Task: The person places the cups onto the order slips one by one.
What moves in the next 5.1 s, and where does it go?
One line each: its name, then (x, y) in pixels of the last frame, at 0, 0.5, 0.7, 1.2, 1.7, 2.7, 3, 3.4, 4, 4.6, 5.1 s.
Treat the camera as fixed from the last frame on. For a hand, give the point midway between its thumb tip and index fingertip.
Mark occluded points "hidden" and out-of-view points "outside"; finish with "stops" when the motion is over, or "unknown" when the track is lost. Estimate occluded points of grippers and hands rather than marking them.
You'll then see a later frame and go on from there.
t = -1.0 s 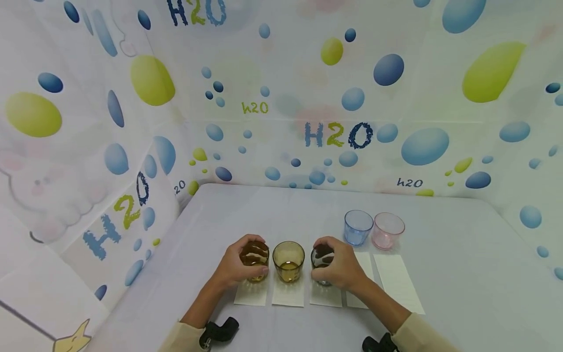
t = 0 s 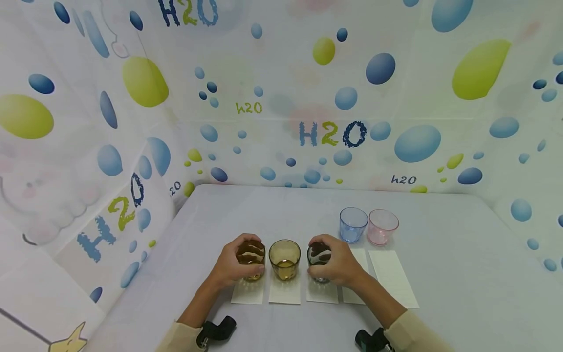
right hand: (303, 257) (303, 257) (302, 256) (298, 256) (302, 242) (314, 226) (320, 219) (325, 214) (330, 213) (335, 214) (336, 216)

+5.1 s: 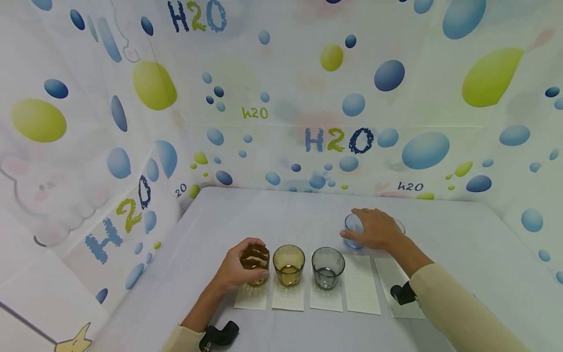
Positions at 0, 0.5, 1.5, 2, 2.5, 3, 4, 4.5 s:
blue glass cup: (355, 231) (354, 231) (355, 231) (354, 233) (353, 233) (361, 240) (364, 255) (363, 263)
right hand: (341, 222) (341, 224) (340, 223) (336, 226) (334, 225) (344, 232) (346, 249) (344, 257)

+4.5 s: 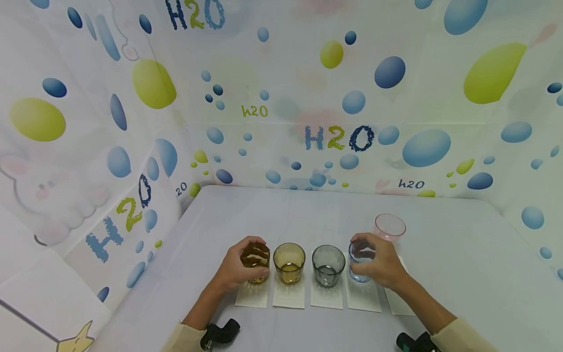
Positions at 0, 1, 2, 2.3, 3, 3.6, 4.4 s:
right hand: (344, 255) (343, 260) (343, 261) (345, 259) (351, 236) (360, 224) (371, 215)

